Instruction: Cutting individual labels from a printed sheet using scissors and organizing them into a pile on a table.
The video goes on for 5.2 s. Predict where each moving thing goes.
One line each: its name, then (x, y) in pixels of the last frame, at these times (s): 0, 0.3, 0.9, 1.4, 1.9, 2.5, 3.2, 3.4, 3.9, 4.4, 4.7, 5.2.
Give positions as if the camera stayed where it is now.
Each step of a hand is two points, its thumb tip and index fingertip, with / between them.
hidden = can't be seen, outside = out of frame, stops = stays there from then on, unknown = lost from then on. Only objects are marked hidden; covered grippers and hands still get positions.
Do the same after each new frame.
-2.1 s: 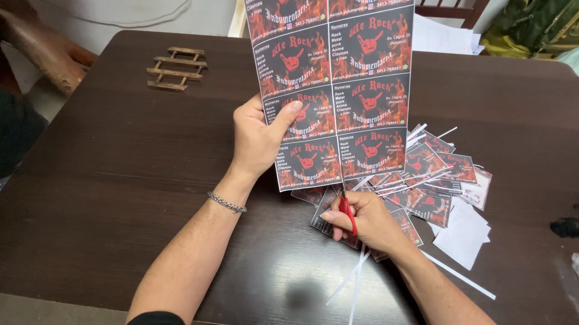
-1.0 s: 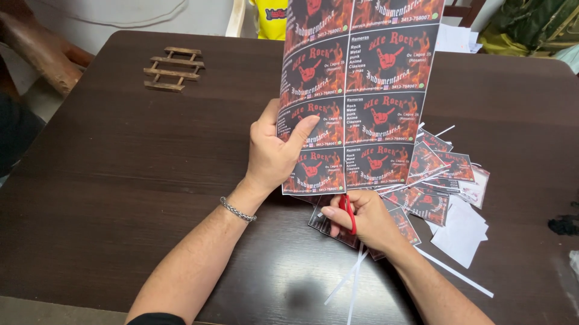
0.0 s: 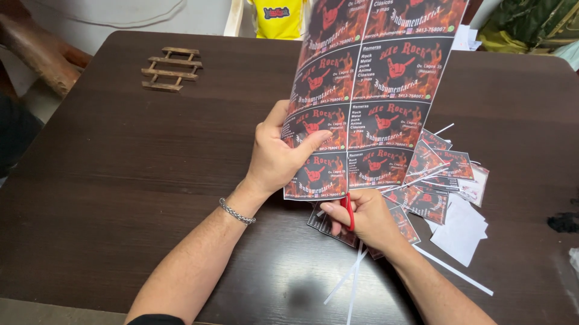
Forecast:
red-handled scissors: (348, 203) (350, 199) (358, 210) (357, 210) (363, 212) (366, 209) (367, 212) (368, 214) (363, 213) (361, 214) (359, 218) (356, 224)
printed label sheet: (357, 97) (352, 93) (353, 108) (354, 109) (358, 111) (355, 106) (356, 110) (358, 111) (361, 121) (361, 115) stops
left hand: (326, 133)/(309, 111) (324, 128)/(305, 109) (337, 140)/(324, 119) (333, 141)/(324, 112) (336, 147)/(330, 119) (337, 150)/(327, 126) (335, 152)/(330, 129) (335, 153)/(329, 128) (335, 159)/(332, 134) stops
right hand: (325, 207)/(332, 218) (328, 212)/(336, 221) (353, 215)/(321, 234) (348, 226)/(329, 222) (355, 232)/(342, 233) (343, 221)/(336, 211) (340, 228)/(332, 217) (347, 231)/(336, 222) (334, 228)/(329, 215) (331, 215)/(332, 209) (329, 218)/(332, 211) (334, 220)/(332, 212)

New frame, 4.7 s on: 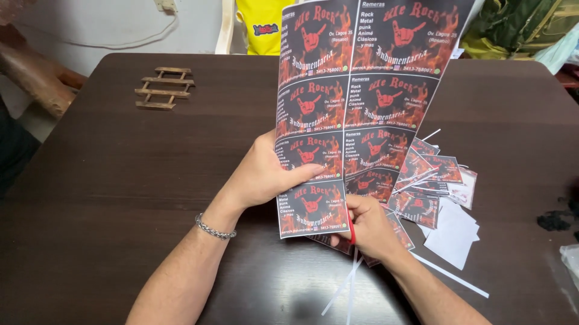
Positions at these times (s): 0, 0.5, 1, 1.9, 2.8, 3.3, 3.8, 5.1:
printed label sheet: (346, 125) (346, 125) (350, 135) (354, 139) (359, 153) (355, 162) (361, 170) (348, 192)
left hand: (323, 168)/(316, 142) (324, 168)/(317, 143) (325, 173)/(322, 149) (329, 180)/(326, 153) (334, 175)/(328, 153) (330, 155)/(319, 131) (334, 163)/(326, 137) (332, 162)/(318, 141)
right hand: (321, 228)/(324, 220) (327, 229)/(325, 221) (318, 229)/(319, 217) (316, 220)/(317, 203) (317, 215)/(321, 202) (316, 221)/(321, 212) (320, 216)/(326, 210) (321, 221)/(325, 210)

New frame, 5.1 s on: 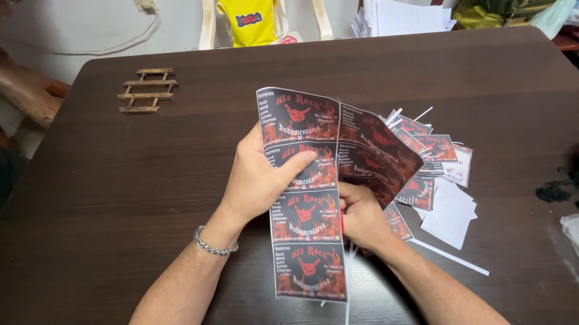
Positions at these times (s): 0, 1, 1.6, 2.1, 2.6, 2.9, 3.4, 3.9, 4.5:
red-handled scissors: (343, 217) (334, 222) (345, 218) (345, 225) (350, 226) (348, 224) (351, 225) (352, 224) (355, 213)
printed label sheet: (333, 183) (325, 201) (319, 207) (318, 209) (322, 217) (322, 217) (324, 228) (324, 237) (325, 264)
left hand: (314, 154)/(298, 133) (312, 153)/(355, 136) (315, 160)/(357, 131) (315, 160)/(360, 135) (320, 167)/(369, 146) (319, 167)/(370, 146) (331, 177)/(375, 155) (331, 188)/(378, 163) (332, 176)/(372, 164)
right hand: (312, 214)/(316, 202) (310, 221)/(302, 211) (310, 227)/(306, 218) (311, 228)/(312, 220) (314, 230)/(316, 219) (314, 228)/(318, 221) (317, 222)/(321, 217) (320, 222)/(327, 219) (320, 222)/(324, 215)

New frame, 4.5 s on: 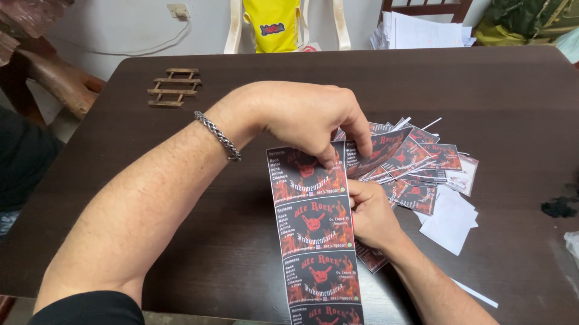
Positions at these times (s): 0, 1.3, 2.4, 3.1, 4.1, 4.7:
red-handled scissors: (351, 206) (355, 170) (347, 180) (345, 182) (379, 160) (384, 160)
printed label sheet: (317, 246) (273, 154) (268, 110) (301, 125) (316, 94) (313, 87)
strip of four printed labels: (373, 172) (340, 166) stops
left hand: (329, 166)/(367, 159) (235, 103)/(234, 44) (309, 126)/(291, 112) (331, 150)/(322, 143) (324, 133)/(310, 114) (317, 152)/(314, 123)
right hand: (318, 212)/(322, 206) (325, 187)/(337, 177) (324, 195)/(321, 181) (319, 191)/(321, 179) (345, 168)/(358, 158) (354, 162)/(356, 157)

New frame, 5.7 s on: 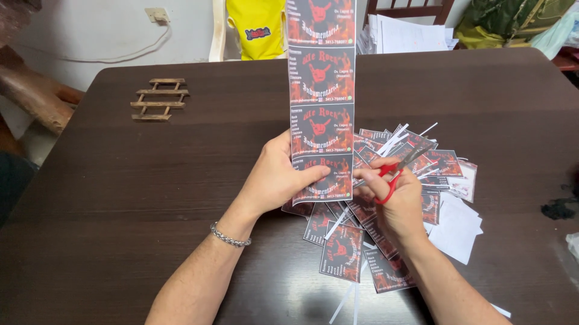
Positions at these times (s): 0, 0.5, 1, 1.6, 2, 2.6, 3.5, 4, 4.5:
red-handled scissors: (396, 170) (430, 161) (351, 197) (353, 197) (354, 198) (354, 202) (366, 189) stops
printed label sheet: (321, 103) (296, 111) (298, 132) (305, 141) (305, 142) (306, 146) (322, 132) (323, 132) (326, 135)
left hand: (329, 170)/(324, 144) (319, 163)/(316, 147) (336, 160)/(328, 151) (341, 169)/(334, 156) (344, 177)/(337, 162) (342, 172)/(334, 156) (259, 133)/(250, 116) (262, 130)/(258, 132) (263, 131)/(260, 130)
right hand: (362, 172)/(370, 163) (397, 153)/(404, 148) (329, 213)/(328, 197) (328, 210)/(327, 196) (327, 209)/(325, 193) (328, 209)/(330, 206) (338, 192)/(343, 194) (340, 192)/(344, 196) (343, 189)/(347, 195)

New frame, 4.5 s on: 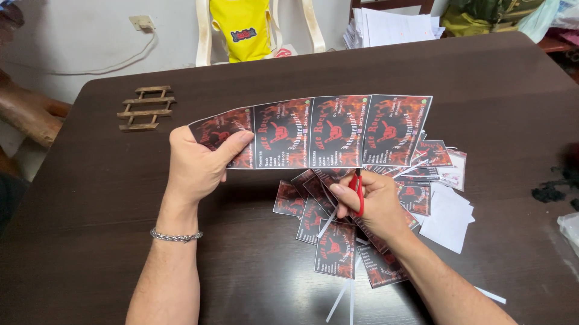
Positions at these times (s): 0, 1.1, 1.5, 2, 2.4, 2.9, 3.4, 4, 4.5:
red-handled scissors: (357, 187) (363, 191) (367, 195) (369, 200) (369, 203) (358, 181) (340, 194) stops
printed label sheet: (310, 134) (315, 141) (319, 148) (323, 154) (323, 159) (284, 124) (316, 138) stops
single printed label: hidden hidden hidden hidden (401, 163) (398, 188) stops
left hand: (246, 134)/(243, 133) (253, 141)/(251, 137) (262, 146)/(257, 148) (268, 150)/(261, 154) (270, 149)/(262, 154) (255, 124)/(250, 138) (286, 142)/(277, 153) (285, 143)/(273, 158) (286, 143)/(277, 157)
right hand: (331, 186)/(336, 192) (336, 184)/(341, 193) (341, 185)/(346, 193) (343, 189)/(350, 198) (345, 191)/(348, 198) (331, 182)/(335, 188) (317, 211)/(317, 210) (320, 205)/(321, 208) (318, 205)/(325, 211)

